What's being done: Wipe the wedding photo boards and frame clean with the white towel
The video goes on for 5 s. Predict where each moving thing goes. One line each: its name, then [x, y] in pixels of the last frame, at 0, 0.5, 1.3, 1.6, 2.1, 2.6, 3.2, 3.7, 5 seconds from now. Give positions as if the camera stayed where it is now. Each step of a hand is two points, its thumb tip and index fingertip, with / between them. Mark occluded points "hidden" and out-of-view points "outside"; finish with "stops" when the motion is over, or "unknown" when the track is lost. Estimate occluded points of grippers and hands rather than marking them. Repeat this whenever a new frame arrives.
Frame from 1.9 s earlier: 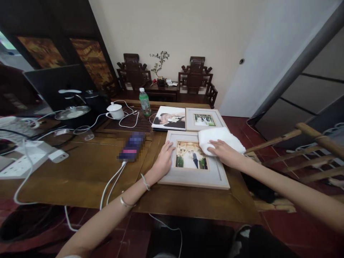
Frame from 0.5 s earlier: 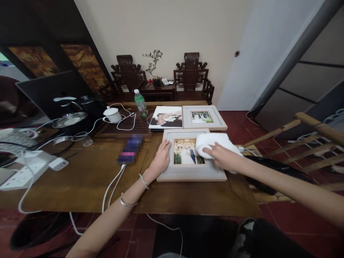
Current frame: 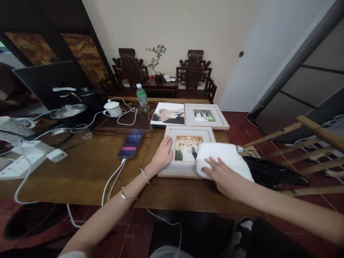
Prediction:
white folded towel: [223, 161] [208, 129] [205, 146] [206, 132] [206, 158] [207, 137] [205, 163] [202, 136] [194, 159]
right hand: [219, 179]/[202, 169] [212, 140]/[196, 137] [210, 159]/[191, 156] [210, 144]/[194, 143] [213, 171]/[190, 168] [211, 147]/[194, 144] [212, 180]/[188, 173] [204, 150]/[189, 147] [186, 180]/[179, 174]

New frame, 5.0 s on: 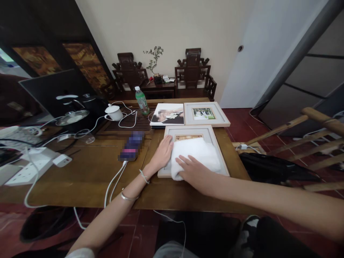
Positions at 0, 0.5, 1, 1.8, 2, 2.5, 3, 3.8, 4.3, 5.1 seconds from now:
white folded towel: [195, 158] [194, 157] [239, 159] [233, 149] [233, 159] [198, 125] [200, 124] [219, 149] [211, 133] [207, 129]
left hand: [172, 143]/[173, 136] [168, 148]/[174, 139] stops
right hand: [187, 179]/[180, 173] [183, 177]/[179, 174] [218, 173]/[214, 173] [223, 165]/[216, 164] [226, 174]/[216, 174] [193, 138]/[187, 135] [202, 134]/[191, 135] [224, 161]/[206, 158] [211, 143]/[199, 140] [209, 139]/[196, 138]

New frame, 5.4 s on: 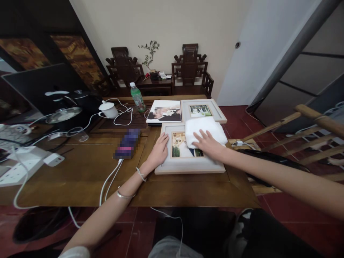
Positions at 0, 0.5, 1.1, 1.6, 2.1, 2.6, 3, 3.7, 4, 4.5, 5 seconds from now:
white folded towel: [205, 133] [207, 154] [202, 138] [199, 156] [199, 128] [203, 168] [196, 131] [195, 164] [186, 144] [184, 139] [218, 153]
left hand: [166, 146]/[171, 136] [166, 145]/[171, 137] [166, 146]/[171, 137] [168, 144]/[171, 136] [169, 144]/[171, 136] [169, 144]/[171, 137] [169, 143]/[172, 136] [169, 142]/[172, 136] [167, 138]/[170, 133] [166, 139]/[169, 131] [169, 144]/[172, 138]
right hand: [205, 145]/[193, 143] [210, 170]/[189, 164] [205, 150]/[189, 148] [204, 171]/[183, 166] [199, 140]/[187, 138] [207, 193]/[183, 181] [197, 143]/[181, 139] [200, 185]/[177, 176] [183, 158]/[172, 155] [171, 153]/[170, 151] [208, 170]/[200, 168]

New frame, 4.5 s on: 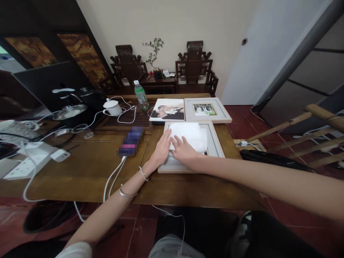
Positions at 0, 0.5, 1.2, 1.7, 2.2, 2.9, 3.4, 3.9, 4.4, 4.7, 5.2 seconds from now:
white folded towel: [188, 138] [223, 153] [210, 154] [225, 132] [228, 142] [205, 122] [208, 148] [201, 138] [203, 140] [201, 164] [197, 123]
left hand: [169, 138]/[172, 130] [172, 143]/[175, 137] stops
right hand: [174, 152]/[173, 150] [211, 170]/[203, 168] [196, 170]/[191, 168] [225, 144]/[214, 147] [224, 159]/[213, 157] [206, 134]/[194, 133] [207, 165]/[194, 160] [206, 153]/[190, 150] [204, 156]/[189, 152] [203, 183]/[184, 176] [197, 136]/[186, 135]

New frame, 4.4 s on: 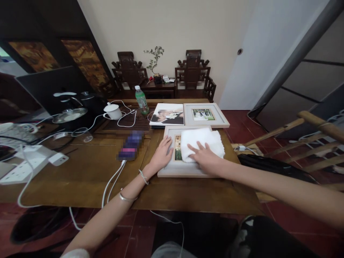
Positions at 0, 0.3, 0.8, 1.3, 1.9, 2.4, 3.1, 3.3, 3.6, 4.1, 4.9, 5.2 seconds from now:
white folded towel: [202, 145] [200, 168] [196, 128] [191, 163] [184, 124] [219, 128] [224, 147] [216, 130] [218, 137] [217, 151] [216, 160] [216, 160]
right hand: [203, 160]/[189, 156] [203, 187]/[184, 180] [196, 140]/[186, 139] [191, 183]/[176, 178] [178, 139]/[175, 138] [214, 138]/[207, 139] [222, 157]/[211, 157] [217, 139]/[205, 137] [215, 150]/[205, 148] [219, 165]/[203, 162] [220, 181]/[203, 176] [221, 178]/[203, 177]

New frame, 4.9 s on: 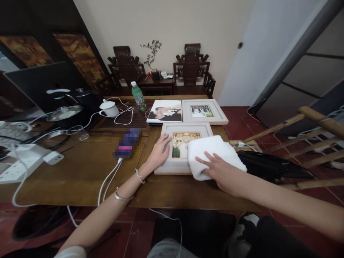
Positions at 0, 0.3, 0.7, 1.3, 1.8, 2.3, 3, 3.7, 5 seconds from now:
white folded towel: [214, 158] [214, 157] [204, 124] [214, 160] [205, 126] [212, 163] [211, 156] [207, 129] [208, 138]
right hand: [217, 178]/[201, 174] [219, 176]/[200, 174] [205, 136]/[192, 133] [216, 181]/[197, 174] [205, 138]/[194, 135] [213, 184]/[193, 174] [212, 174]/[193, 166] [207, 142]/[193, 137] [211, 153]/[195, 149]

